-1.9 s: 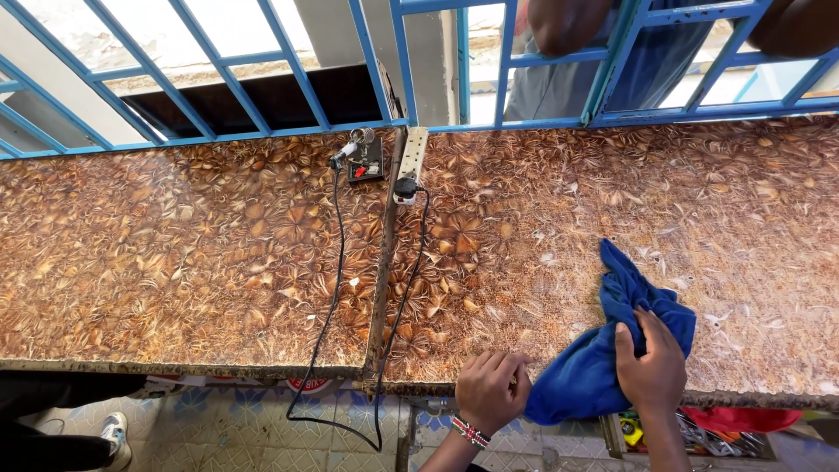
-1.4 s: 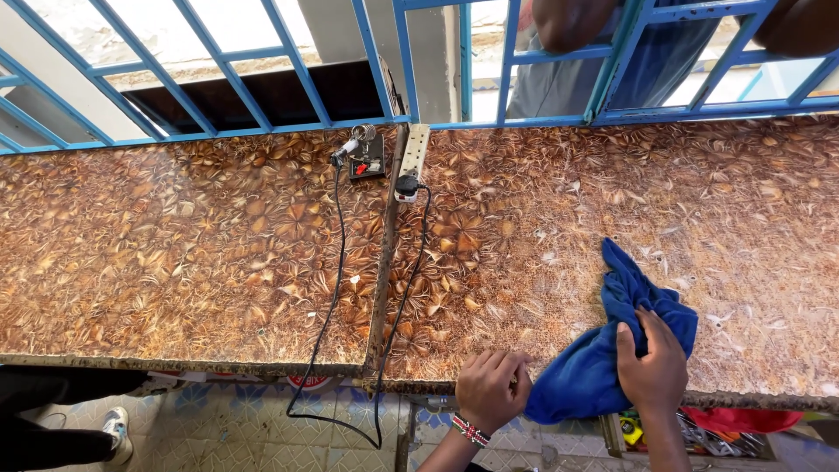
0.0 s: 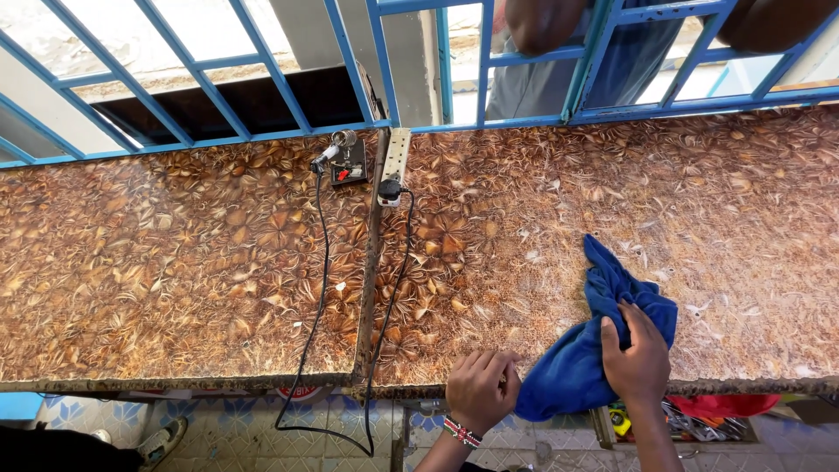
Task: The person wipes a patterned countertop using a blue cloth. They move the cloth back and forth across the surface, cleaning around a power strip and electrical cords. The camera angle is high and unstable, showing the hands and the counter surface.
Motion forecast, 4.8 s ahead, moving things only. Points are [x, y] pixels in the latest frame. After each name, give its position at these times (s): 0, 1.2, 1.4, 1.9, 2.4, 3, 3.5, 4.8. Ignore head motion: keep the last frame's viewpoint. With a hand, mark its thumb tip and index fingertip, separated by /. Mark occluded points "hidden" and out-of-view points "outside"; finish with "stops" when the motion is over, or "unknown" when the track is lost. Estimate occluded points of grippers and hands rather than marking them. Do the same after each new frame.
blue cloth: [602, 329] [601, 327] [600, 327] [601, 329] [598, 336] [604, 344] [603, 344] [638, 351]
left hand: [513, 362]/[519, 358] [513, 362]/[518, 358] [512, 362]/[518, 359] [513, 361]/[519, 357] [516, 361]/[520, 357] [519, 359]/[529, 358] [523, 366]/[525, 359] [520, 360]/[528, 344]
right hand: [605, 321]/[620, 305] [605, 320]/[621, 303] [605, 320]/[621, 302] [605, 320]/[619, 303] [608, 316]/[619, 301] [615, 316]/[626, 301] [604, 319]/[620, 296] [617, 361]/[637, 333]

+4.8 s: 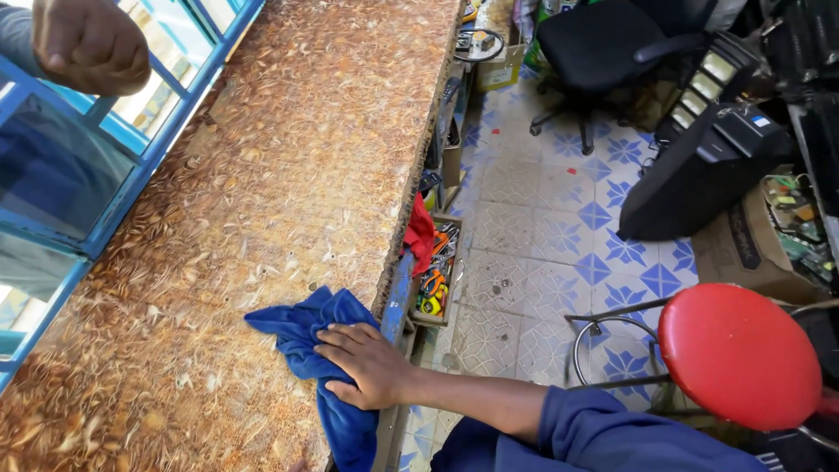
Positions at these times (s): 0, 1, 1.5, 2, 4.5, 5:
blue cloth: [328, 357] [334, 340] stops
right hand: [326, 386]/[313, 347] [343, 377]/[326, 352] [345, 376]/[328, 352] [343, 378]/[327, 351] [321, 401]/[316, 342] [324, 401]/[318, 344]

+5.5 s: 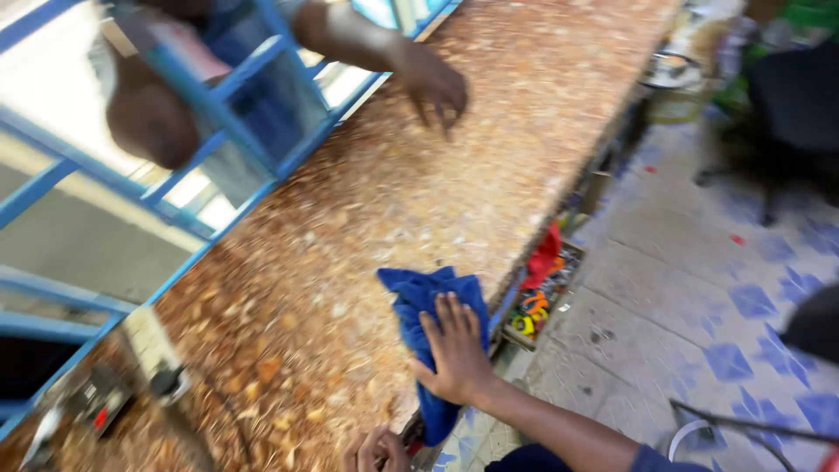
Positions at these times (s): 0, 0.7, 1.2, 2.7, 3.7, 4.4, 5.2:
blue cloth: [437, 328] [432, 327] [432, 327] [429, 326] [422, 326] [414, 330] [413, 330]
left hand: [371, 431]/[387, 427] [376, 434]/[384, 436] [375, 435]/[382, 434] [366, 438]/[381, 436] [366, 443]/[379, 435] [366, 444]/[378, 439] [359, 456]/[375, 446]
right hand: [409, 360]/[421, 310] [405, 359]/[416, 310] [405, 361]/[416, 311] [404, 363]/[409, 316] [399, 365]/[402, 319] stops

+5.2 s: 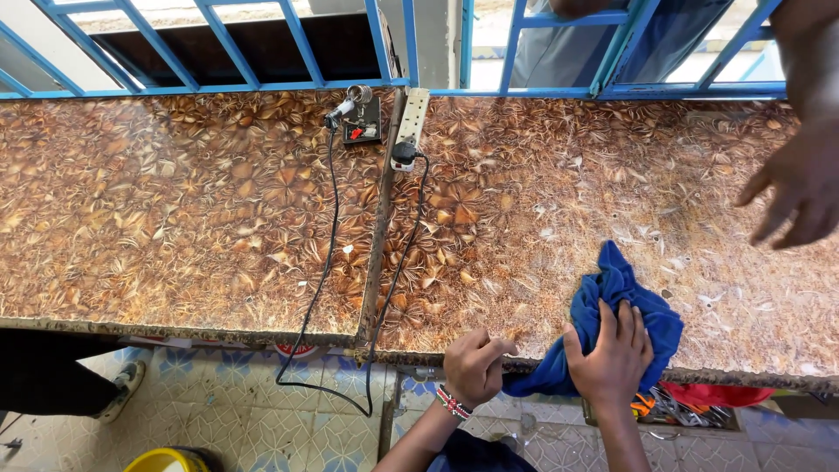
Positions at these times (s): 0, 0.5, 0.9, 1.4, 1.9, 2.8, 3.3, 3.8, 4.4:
left hand: [497, 345]/[512, 353] [496, 343]/[515, 339] [499, 343]/[509, 350] [500, 350]/[507, 359] [512, 357]/[512, 357] [504, 345]/[519, 356] [500, 350]/[512, 367] [500, 359]/[511, 364] [509, 354]/[513, 362]

